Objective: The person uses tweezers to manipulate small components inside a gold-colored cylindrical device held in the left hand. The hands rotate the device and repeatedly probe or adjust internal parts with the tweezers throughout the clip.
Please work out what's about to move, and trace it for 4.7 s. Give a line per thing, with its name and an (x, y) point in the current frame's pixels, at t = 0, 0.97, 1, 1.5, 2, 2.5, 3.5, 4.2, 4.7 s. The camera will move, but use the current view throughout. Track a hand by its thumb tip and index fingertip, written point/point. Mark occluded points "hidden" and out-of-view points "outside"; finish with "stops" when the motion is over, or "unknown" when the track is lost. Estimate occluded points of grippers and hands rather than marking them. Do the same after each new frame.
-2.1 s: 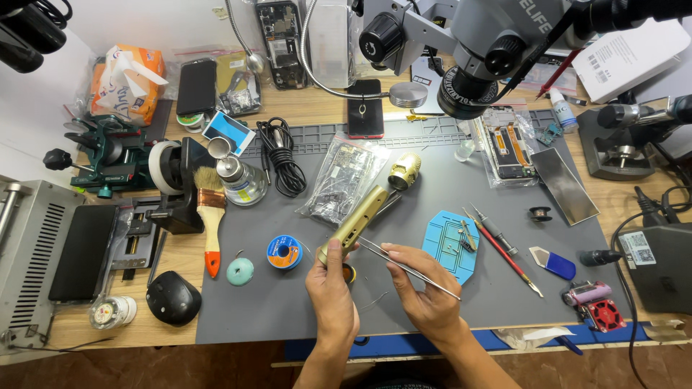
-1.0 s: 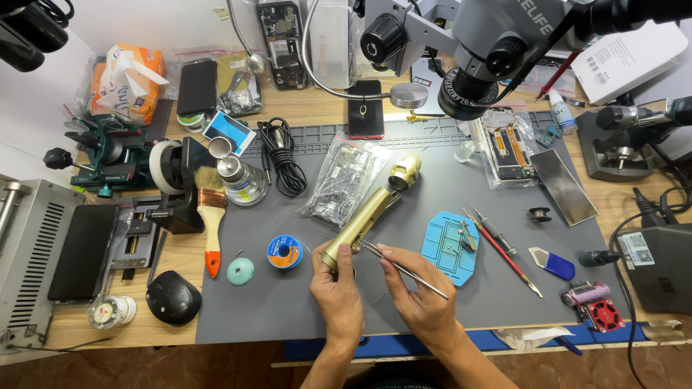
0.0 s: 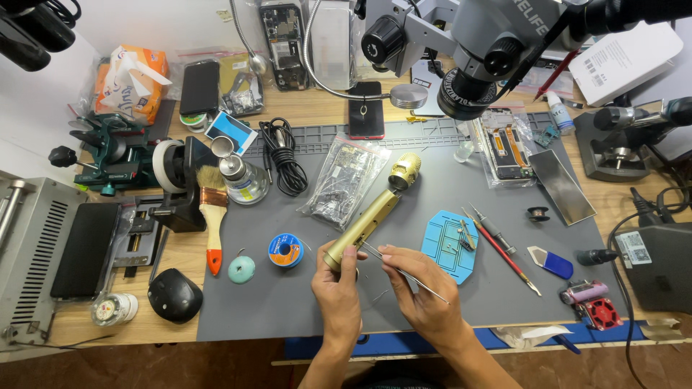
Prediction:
metal tweezers: (407, 274) (410, 268) (410, 268) (411, 268) (411, 268) (442, 236) (400, 222) (381, 252) (382, 251)
left hand: (349, 248)/(355, 247) (350, 244)/(354, 234) stops
right hand: (388, 269)/(386, 259) (391, 265)/(393, 253) (391, 265)/(392, 253) (391, 265)/(392, 253) (395, 264)/(394, 254) (424, 235)/(415, 222) (368, 220)/(366, 212) (362, 242)/(362, 234) (370, 238)/(374, 238)

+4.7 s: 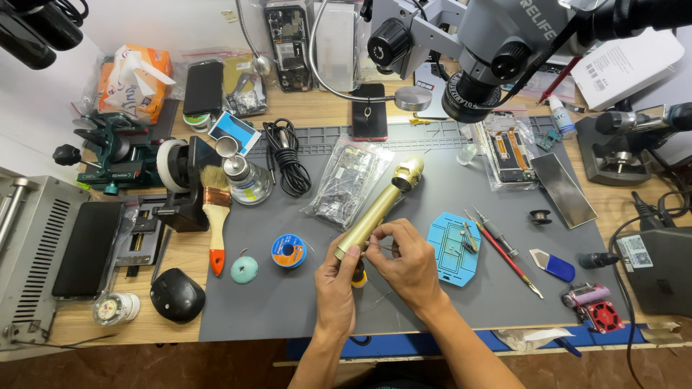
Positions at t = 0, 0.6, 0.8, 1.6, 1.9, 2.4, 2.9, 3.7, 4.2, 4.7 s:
gold cylindrical trimmer body: (369, 221) (373, 223) (371, 226) (374, 226) (372, 224) (360, 217) stops
metal tweezers: (386, 252) (414, 220) (410, 222) (410, 227) (403, 229) (433, 226) (405, 258) (400, 248) (390, 242) (388, 239)
left hand: (354, 248)/(360, 233) (353, 243)/(368, 232) (357, 245)/(363, 233) (346, 247)/(370, 232) (343, 248)/(364, 234) (335, 243)/(355, 224) (333, 240)/(353, 223) (332, 239)/(352, 221) (337, 242)/(356, 226) (340, 242)/(357, 230)
right hand: (374, 239)/(378, 240) (383, 219)/(391, 209) (380, 220)/(389, 215) (378, 225)/(384, 227) (374, 229)/(374, 226) (435, 217)/(413, 225) (391, 258)/(388, 243) (392, 254)/(391, 237) (382, 242)/(379, 232) (384, 242)/(382, 234)

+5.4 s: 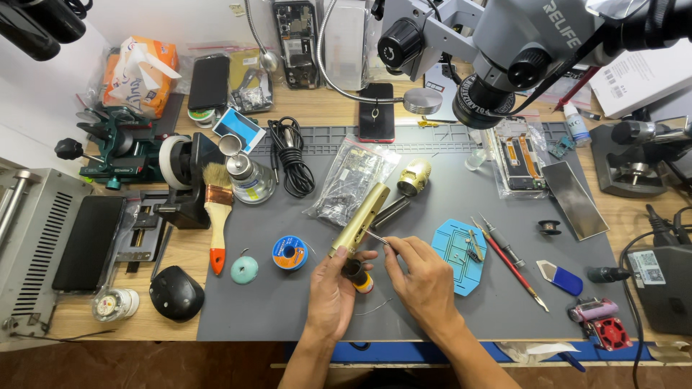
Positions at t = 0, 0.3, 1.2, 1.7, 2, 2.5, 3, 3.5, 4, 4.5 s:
gold cylindrical trimmer body: (360, 221) (357, 219) (379, 226) (384, 227) (387, 228) (388, 230) (391, 228) (397, 227) stops
metal tweezers: (390, 245) (392, 246) (409, 239) (413, 238) (415, 241) (417, 241) (418, 241) (424, 239) stops
left hand: (342, 247)/(360, 238) (340, 246)/(361, 232) (355, 255)/(374, 237) (360, 274)/(365, 244) (359, 269)/(358, 251) (348, 272)/(353, 254) (351, 271)/(355, 261) (366, 255)/(375, 251) (366, 265)/(380, 248) (380, 268)/(391, 248)
right hand: (389, 247)/(388, 243) (391, 251)/(389, 242) (376, 244)/(374, 228) (381, 240)/(379, 221) (384, 241)/(386, 232) (386, 243)/(384, 229) (387, 242)/(392, 239) (394, 239)/(406, 244) (395, 235)/(400, 238) (396, 236)/(402, 238)

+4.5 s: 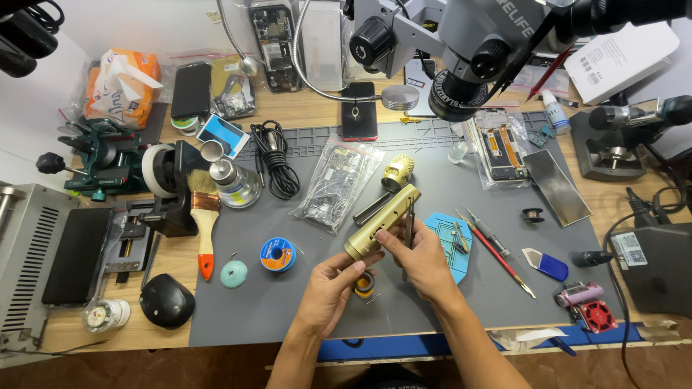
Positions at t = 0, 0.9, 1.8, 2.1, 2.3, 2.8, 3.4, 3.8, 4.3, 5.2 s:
gold cylindrical trimmer body: (383, 221) (377, 227) (370, 227) (372, 230) (372, 230) (360, 227) (360, 224) (359, 223) (358, 223) (354, 223)
metal tweezers: (410, 232) (403, 240) (398, 234) (411, 228) (414, 227) (423, 210) (448, 234) (414, 242) (402, 240) (396, 251)
left hand: (365, 264)/(376, 244) (346, 263)/(367, 241) (349, 255)/(369, 243) (346, 254)/(368, 247) (349, 257)/(369, 246) (339, 252)/(359, 242) (343, 251)/(357, 238) (344, 252)/(357, 239) (344, 252)/(358, 243) (337, 250)/(347, 237)
right hand: (380, 232)/(386, 233) (376, 240)/(375, 226) (384, 230)/(375, 232) (392, 221)/(397, 198) (394, 220)/(400, 203) (413, 218)/(421, 186) (428, 234)/(407, 227) (387, 244)/(396, 231) (375, 242)/(383, 228) (372, 251)/(377, 242)

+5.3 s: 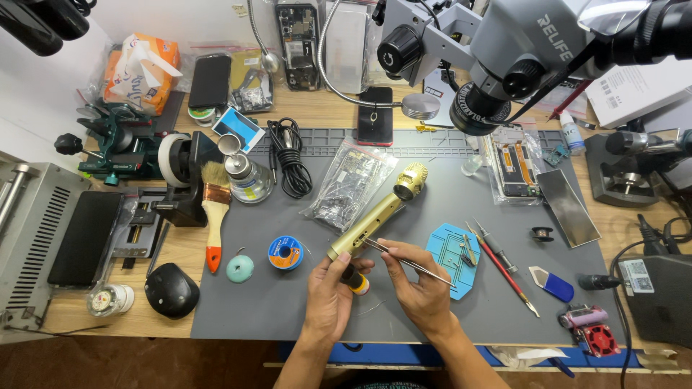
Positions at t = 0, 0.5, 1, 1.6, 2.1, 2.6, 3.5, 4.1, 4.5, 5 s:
metal tweezers: (409, 261) (411, 262) (411, 262) (411, 262) (411, 262) (416, 256) (417, 269) stops
left hand: (347, 254)/(355, 242) (346, 254)/(355, 239) (349, 254)/(357, 238) (346, 252)/(358, 236) (352, 256)/(359, 244) (367, 264)/(369, 246) (356, 255)/(363, 247) (352, 254)/(360, 247) (349, 251)/(361, 241) (344, 252)/(359, 249)

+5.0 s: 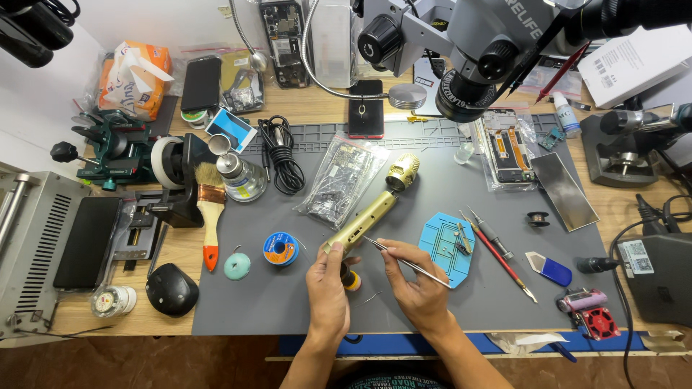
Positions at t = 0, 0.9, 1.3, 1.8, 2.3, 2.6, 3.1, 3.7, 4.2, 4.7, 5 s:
gold cylindrical trimmer body: (360, 224) (361, 225) (362, 225) (361, 225) (364, 225) (364, 227) (370, 228) (366, 226) (369, 226) (371, 230) (371, 234)
metal tweezers: (407, 263) (403, 259) (401, 254) (404, 251) (408, 252) (411, 255) (412, 260) (418, 264) (451, 254) (407, 239) (408, 239)
left hand: (336, 245)/(352, 242) (343, 247)/(352, 235) (344, 249)/(353, 238) (342, 246)/(349, 234) (343, 246)/(355, 235) (344, 248)/(357, 243) (343, 247)/(361, 241) (350, 250)/(361, 235) (343, 251)/(361, 243) (345, 256)/(361, 243) (359, 269)/(366, 246)
right hand: (386, 257)/(390, 251) (379, 255)/(385, 244) (378, 253)/(382, 240) (379, 250)/(383, 238) (382, 250)/(388, 238) (384, 252)/(390, 240) (386, 256)/(390, 244) (392, 257)/(397, 250) (449, 247)/(431, 240) (378, 232)/(377, 237) (378, 232)/(380, 242)

